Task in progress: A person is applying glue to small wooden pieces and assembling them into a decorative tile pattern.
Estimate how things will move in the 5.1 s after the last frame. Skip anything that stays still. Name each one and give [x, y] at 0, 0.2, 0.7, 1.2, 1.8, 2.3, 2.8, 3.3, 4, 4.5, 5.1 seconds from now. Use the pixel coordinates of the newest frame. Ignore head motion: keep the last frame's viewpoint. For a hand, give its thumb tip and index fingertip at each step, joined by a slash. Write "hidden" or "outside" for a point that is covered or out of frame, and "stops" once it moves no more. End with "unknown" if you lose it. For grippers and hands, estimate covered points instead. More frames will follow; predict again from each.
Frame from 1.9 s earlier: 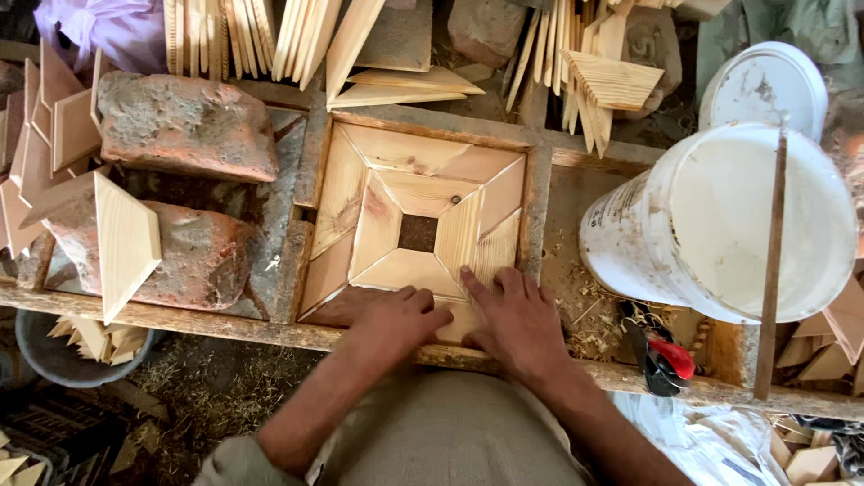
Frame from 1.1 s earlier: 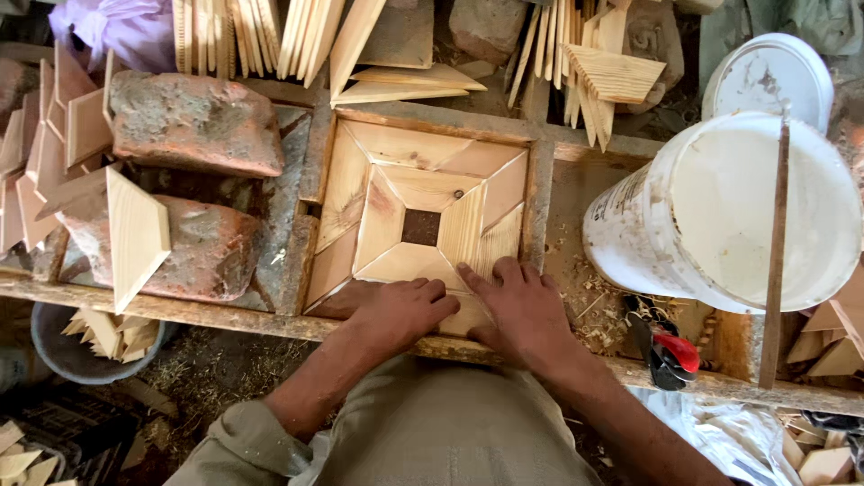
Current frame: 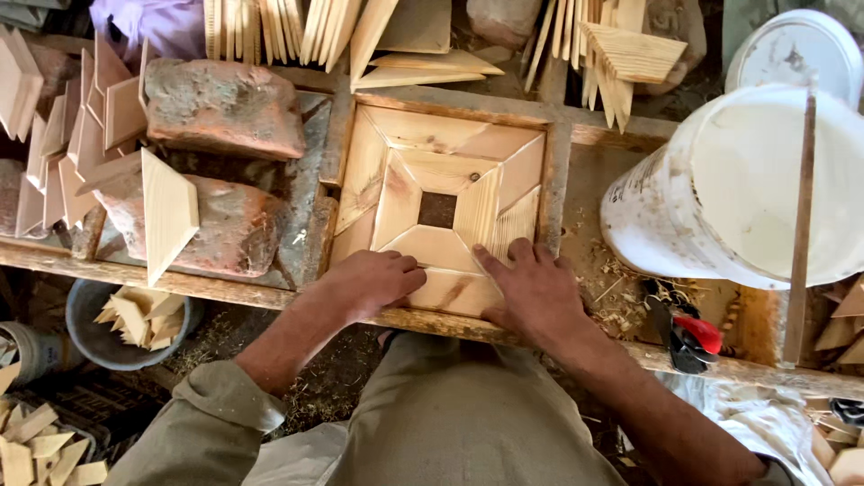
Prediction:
left hand: [406, 302]/[406, 286] [407, 304]/[408, 282] [380, 311]/[383, 292] [413, 327]/[406, 296] [377, 282]/[356, 260] [375, 292]/[355, 260] [414, 291]/[398, 223] [422, 286]/[398, 219] [450, 241]/[454, 193] [473, 230]/[484, 190] [466, 210]/[478, 185]
right hand: [486, 316]/[481, 253] [488, 315]/[482, 253] [487, 318]/[483, 254] [489, 315]/[478, 248] [489, 314]/[480, 248] [487, 312]/[482, 245] [491, 311]/[481, 246] [491, 307]/[485, 244] [491, 315]/[486, 242] [487, 295]/[482, 233] [477, 244]/[486, 154]

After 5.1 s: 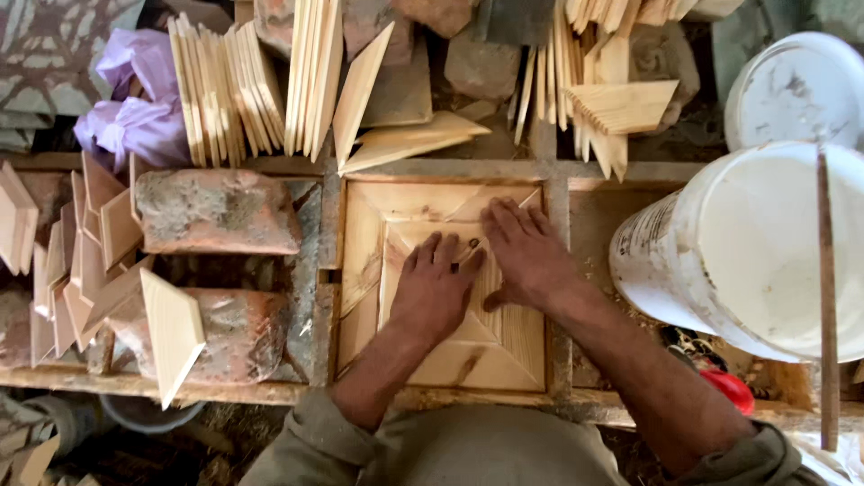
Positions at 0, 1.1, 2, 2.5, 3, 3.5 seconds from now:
left hand: [468, 287]/[477, 258] [463, 356]/[419, 275] [464, 375]/[420, 288] [463, 379]/[414, 291] [461, 373]/[401, 291] [461, 372]/[400, 295]
right hand: [483, 320]/[481, 225] [488, 318]/[486, 223] [487, 318]/[484, 227] [487, 316]/[483, 231] [482, 345]/[497, 304] [556, 420]/[560, 414]

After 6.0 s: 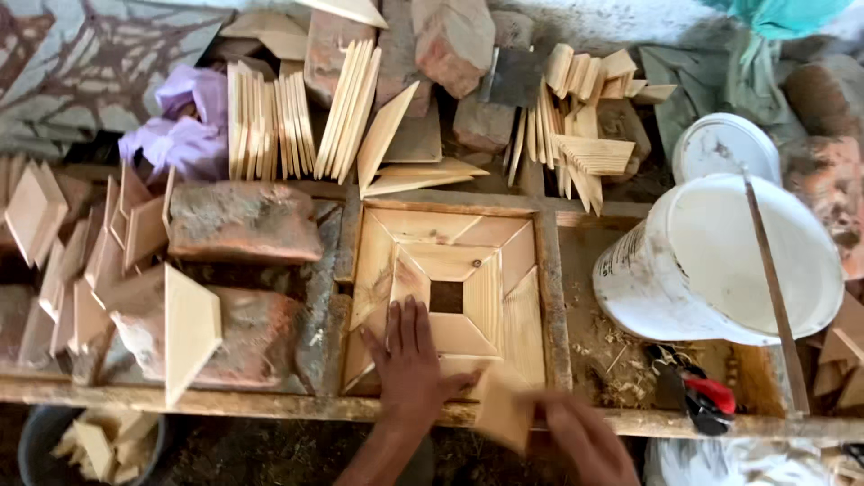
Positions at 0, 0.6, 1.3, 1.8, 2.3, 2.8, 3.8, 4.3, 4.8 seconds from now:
small square wooden piece: [504, 409] [454, 292] [452, 296] [449, 297] [449, 297] [438, 299] hidden hidden [513, 298]
left hand: [483, 376]/[416, 304] [460, 387]/[420, 301] [460, 385]/[430, 296] [462, 384]/[421, 297] [442, 376]/[421, 305] [174, 110]/[172, 110] [188, 113]/[187, 99] unknown
right hand: [508, 412]/[508, 397] [463, 298]/[475, 296] [455, 312]/[472, 295] [481, 303]/[477, 292] [463, 299]/[468, 297] [446, 310]/[456, 292] [443, 369]/[459, 280] [444, 363]/[455, 275] [480, 329]/[510, 283]

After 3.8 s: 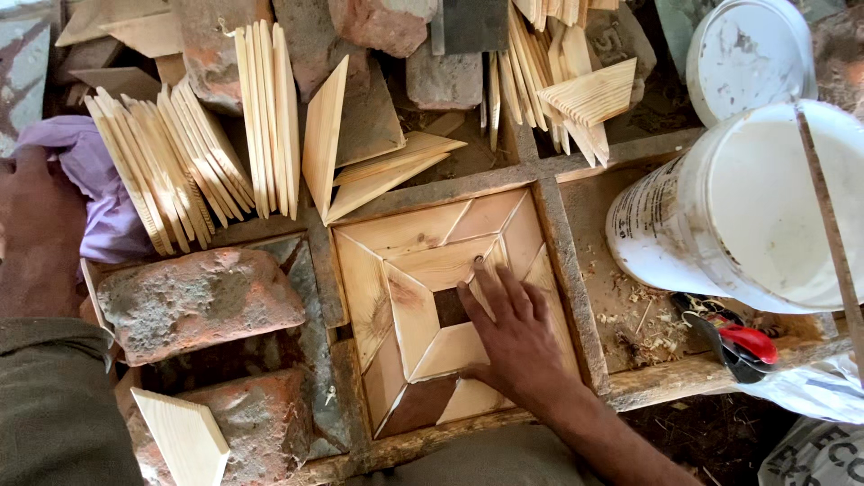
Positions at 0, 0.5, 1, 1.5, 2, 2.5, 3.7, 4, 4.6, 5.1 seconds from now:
small square wooden piece: hidden hidden hidden [443, 317] [454, 305] stops
right hand: [465, 377]/[460, 288] [464, 370]/[454, 278] [497, 335]/[519, 278] [520, 359]/[535, 311] [494, 345]/[495, 313] [480, 334]/[473, 308] [469, 292]/[465, 274] [471, 308]/[464, 295] [488, 291]/[475, 280] [468, 290]/[470, 278]

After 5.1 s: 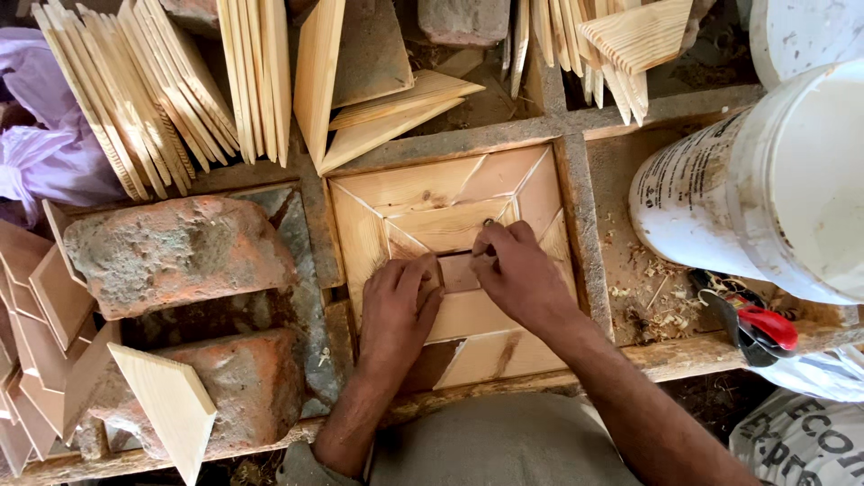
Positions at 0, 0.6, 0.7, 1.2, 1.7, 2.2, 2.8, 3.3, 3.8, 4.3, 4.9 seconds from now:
small square wooden piece: [538, 272] [538, 272] [538, 272] [538, 272] [514, 288] [457, 270] [460, 277] [528, 392] [675, 424] hidden hidden
small square wooden piece: [459, 273] [156, 196] [41, 151] [37, 112] [37, 112] [37, 112] [37, 112] [37, 112] hidden hidden hidden
red and black hand plane: [752, 321] [752, 321] [752, 321] [752, 321] [752, 321] [752, 321] [752, 321] [752, 321] [750, 336] [733, 455] [701, 428]
left hand: [440, 290]/[434, 257] [97, 206]/[90, 203] outside [279, 233]/[278, 217] [441, 332]/[436, 300] [442, 302]/[433, 267] [440, 293]/[438, 260] [539, 409]/[525, 385] [664, 412]/[669, 396] [660, 386]/[683, 395] [682, 403]/[693, 407]
right hand: [475, 264]/[479, 251] [506, 304]/[505, 300] [508, 314]/[506, 308] [575, 290]/[583, 262] [529, 291]/[543, 281] [472, 275]/[482, 261] [469, 280]/[477, 253] [558, 408]/[554, 383] [736, 358]/[757, 328] outside/[750, 465] [697, 454]/[712, 435]

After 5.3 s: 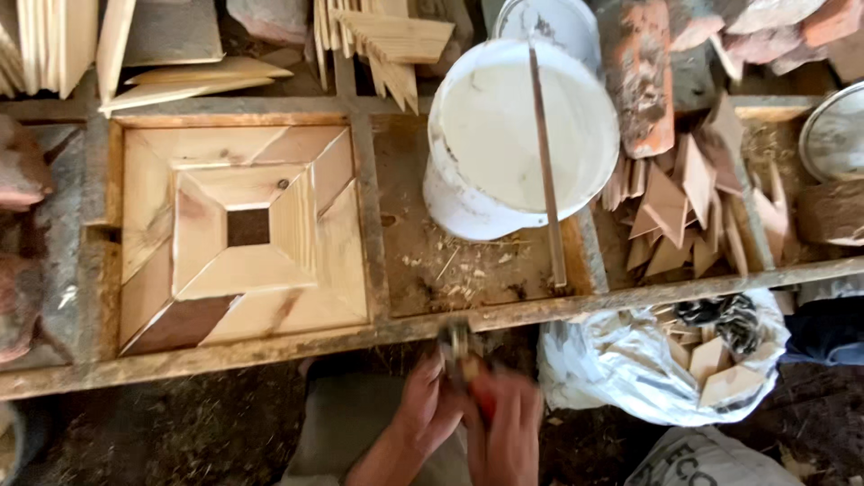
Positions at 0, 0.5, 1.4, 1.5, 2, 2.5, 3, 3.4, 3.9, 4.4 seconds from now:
small square wooden piece: hidden hidden [464, 400] [459, 396] hidden hidden hidden hidden [437, 393] [385, 296]
red and black hand plane: [466, 371] [461, 360] [529, 364] [525, 369] [489, 383] [474, 389] [468, 358] [463, 349] [490, 281] [490, 281]
left hand: [444, 345]/[466, 348] [447, 351]/[462, 353] [449, 380]/[462, 368] [452, 375]/[450, 347] [450, 340]/[456, 340] [459, 343]/[465, 352] [460, 342]/[467, 345] [455, 343]/[462, 346] [424, 409]/[445, 402] [303, 360]/[301, 326]
right hand: [461, 402]/[474, 387] [456, 390]/[471, 376] [528, 387]/[545, 368] [520, 392]/[541, 371] [476, 419]/[501, 394] [472, 403]/[485, 394] [461, 387]/[478, 372] [458, 371]/[471, 356] [466, 371]/[463, 358] [391, 320]/[410, 303]

